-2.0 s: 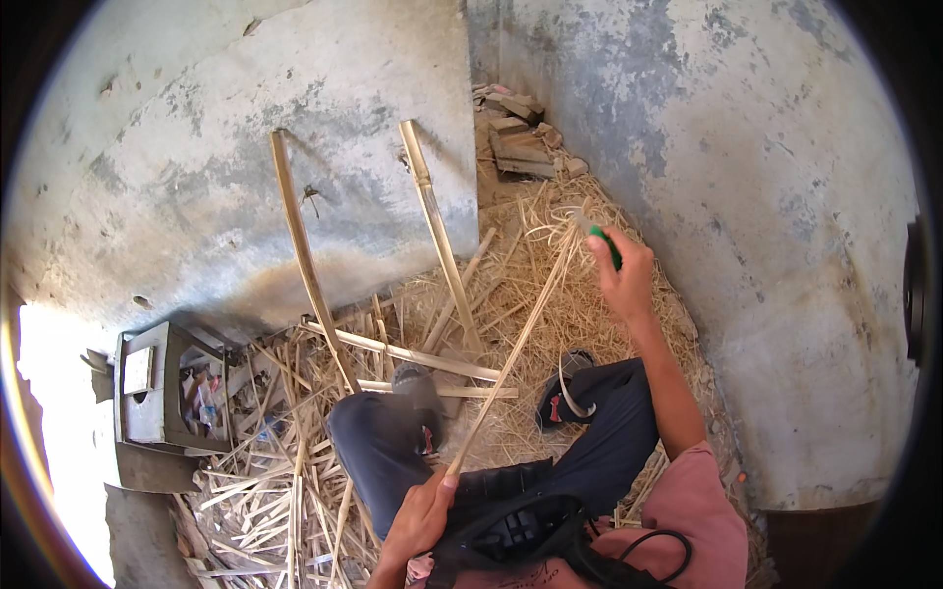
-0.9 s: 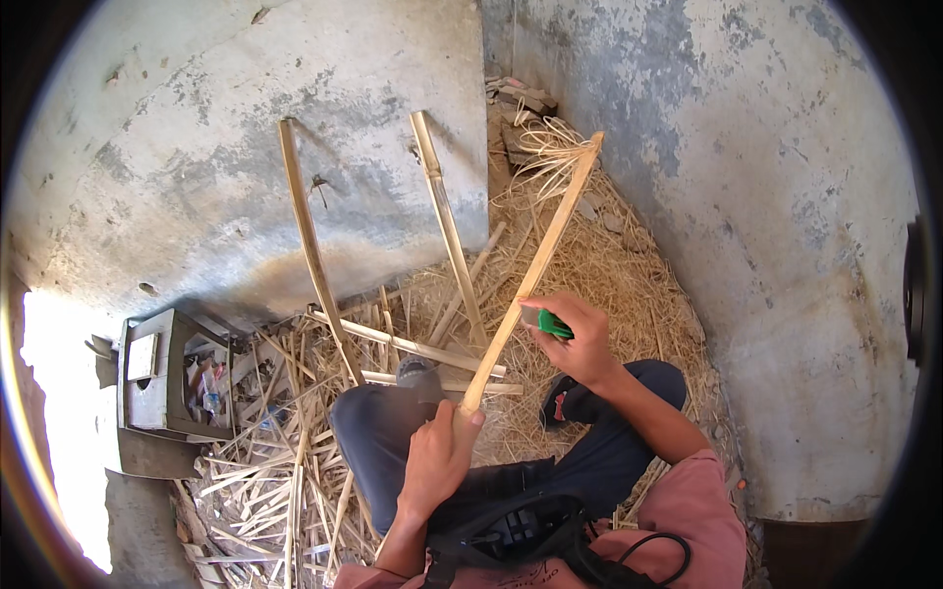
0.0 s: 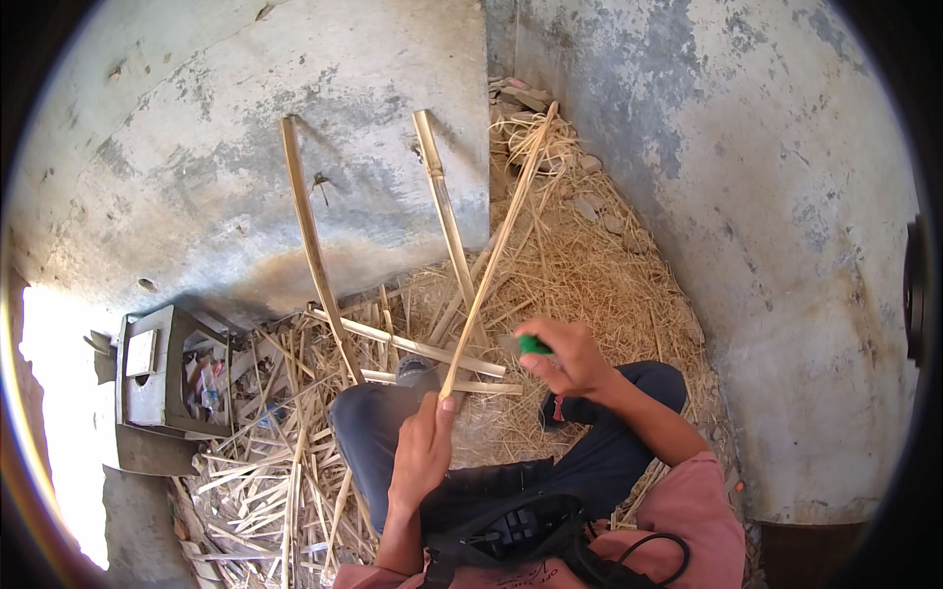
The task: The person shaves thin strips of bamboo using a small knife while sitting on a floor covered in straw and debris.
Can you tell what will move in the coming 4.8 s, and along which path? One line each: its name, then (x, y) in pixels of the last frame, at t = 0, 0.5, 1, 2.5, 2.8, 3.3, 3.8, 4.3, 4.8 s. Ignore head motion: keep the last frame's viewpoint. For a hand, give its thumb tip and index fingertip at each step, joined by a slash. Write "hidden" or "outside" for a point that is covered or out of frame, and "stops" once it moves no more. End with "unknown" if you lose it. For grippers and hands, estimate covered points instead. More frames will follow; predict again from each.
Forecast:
long bamboo strip with curled shavings at its tip: (483, 292) (509, 288) (505, 286) (498, 314) (497, 316) (499, 322) (481, 344) (473, 305) (503, 320)
small green-handled knife: (530, 345) (492, 386) (492, 382) (524, 327) (525, 325) (531, 319) (641, 228) (528, 318) (531, 332)
left hand: (451, 401)/(446, 417) (471, 404)/(465, 408) (464, 396)/(473, 416) (449, 434)/(457, 455) (450, 439)/(456, 447) (445, 440)/(449, 456) (429, 460)/(436, 480) (433, 418)/(439, 445) (469, 418)/(450, 430)
right hand: (514, 359)/(519, 336) (487, 402)/(489, 379) (486, 397)/(490, 376) (515, 340)/(527, 323) (517, 339)/(529, 322) (522, 332)/(531, 314) (623, 230)/(633, 230) (510, 342)/(514, 310) (523, 334)/(508, 311)

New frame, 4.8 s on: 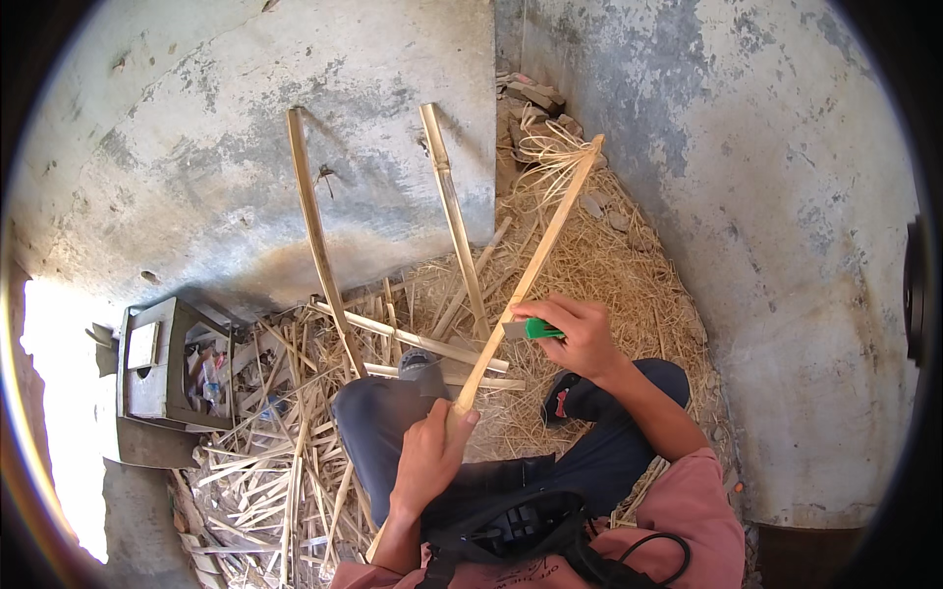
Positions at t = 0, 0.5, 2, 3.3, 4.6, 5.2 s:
long bamboo strip with curled shavings at its tip: (508, 315) (515, 313) (502, 285) (503, 287) (505, 322) (519, 290)
small green-handled knife: (536, 328) (546, 321) (485, 398) (488, 390) (600, 259) (495, 387)
left hand: (473, 414)/(453, 425) (472, 417)/(455, 429) (472, 406)/(471, 408) (470, 409)/(460, 413) (458, 438)/(446, 447) (482, 408)/(456, 413)
right hand: (529, 329)/(514, 306) (538, 317)/(529, 301) (482, 415)/(480, 392) (485, 405)/(486, 381) (578, 271)/(578, 268) (489, 403)/(494, 377)

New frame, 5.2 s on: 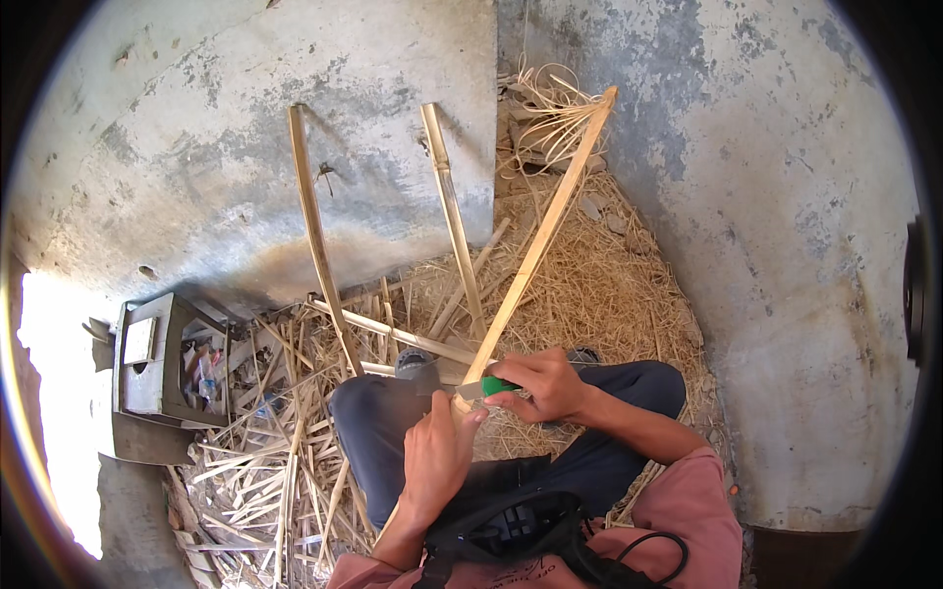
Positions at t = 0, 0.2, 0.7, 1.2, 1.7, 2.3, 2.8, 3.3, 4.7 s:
long bamboo strip with curled shavings at its tip: (517, 290) (514, 288) (514, 288) (529, 329) (462, 301) (487, 299) (511, 301) (494, 282) (498, 278)
small green-handled knife: (492, 386) (492, 382) (499, 370) (601, 260) (628, 249) (542, 320) (552, 306) (504, 368) (497, 355)
left hand: (479, 407)/(453, 412) (479, 409)/(452, 412) (472, 409)/(456, 417) (469, 449)/(452, 451) (439, 412)/(415, 423) (459, 410)/(430, 415) (477, 409)/(445, 411) (471, 407)/(449, 409) (470, 404)/(453, 408)
right hand: (487, 402)/(492, 376) (487, 394)/(495, 370) (492, 386)/(500, 360) (589, 262)/(587, 263) (613, 261)/(625, 245) (507, 339)/(508, 310) (516, 321)/(512, 319) (498, 382)/(499, 362) (492, 373)/(499, 347)

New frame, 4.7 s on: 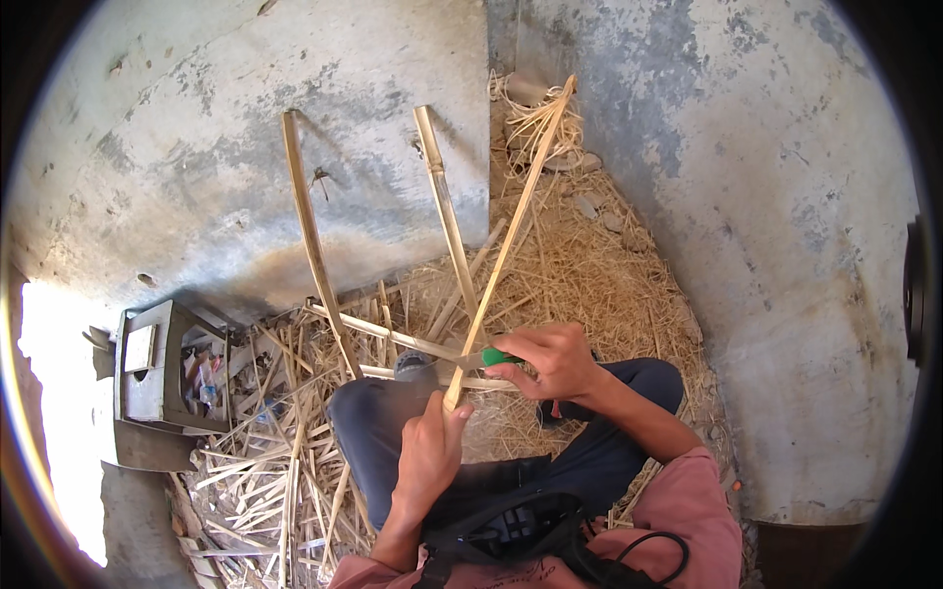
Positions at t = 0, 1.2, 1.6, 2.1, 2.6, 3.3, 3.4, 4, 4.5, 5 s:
long bamboo strip with curled shavings at its tip: (494, 280) (504, 285) (505, 285) (513, 319) (501, 286) (508, 285) (507, 284) (509, 311) (507, 340) (502, 345)
small green-handled knife: (494, 356) (489, 380) (493, 369) (588, 272) (503, 362) (496, 366) (495, 366) (565, 286) (612, 276) (654, 267)
left hand: (468, 406)/(452, 410) (480, 410)/(450, 410) (471, 407)/(453, 413) (468, 435)/(464, 441) (454, 412)/(462, 443) (474, 408)/(469, 417) (473, 409)/(469, 418) (462, 439)/(456, 444) (455, 456)/(437, 461) (458, 431)/(433, 438)
right hand: (489, 374)/(496, 348) (482, 398)/(491, 373) (487, 384)/(497, 361) (578, 270)/(577, 272) (494, 376)/(502, 354) (489, 382)/(500, 359) (489, 381)/(501, 359) (547, 292)/(558, 280) (624, 234)/(623, 231) (672, 241)/(649, 237)

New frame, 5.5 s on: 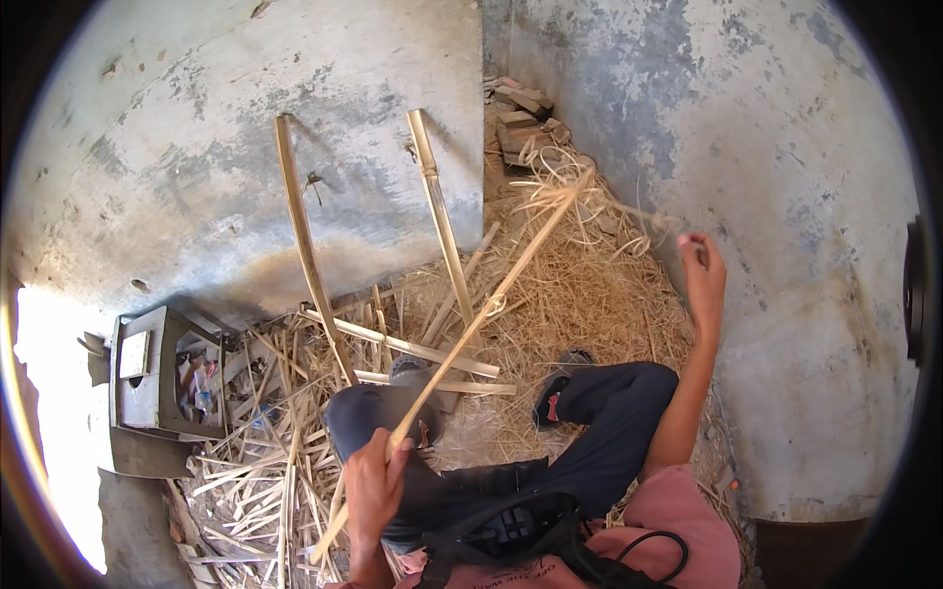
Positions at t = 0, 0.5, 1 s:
long bamboo strip with curled shavings at its tip: (461, 345) (395, 354) (485, 351)
small green-handled knife: (694, 271) (726, 273) (607, 295)
left hand: (407, 436)/(390, 455) (345, 459)/(351, 483) (412, 462)/(433, 483)
right hand: (683, 239)/(679, 244) (705, 256)/(704, 258) (564, 304)/(558, 267)

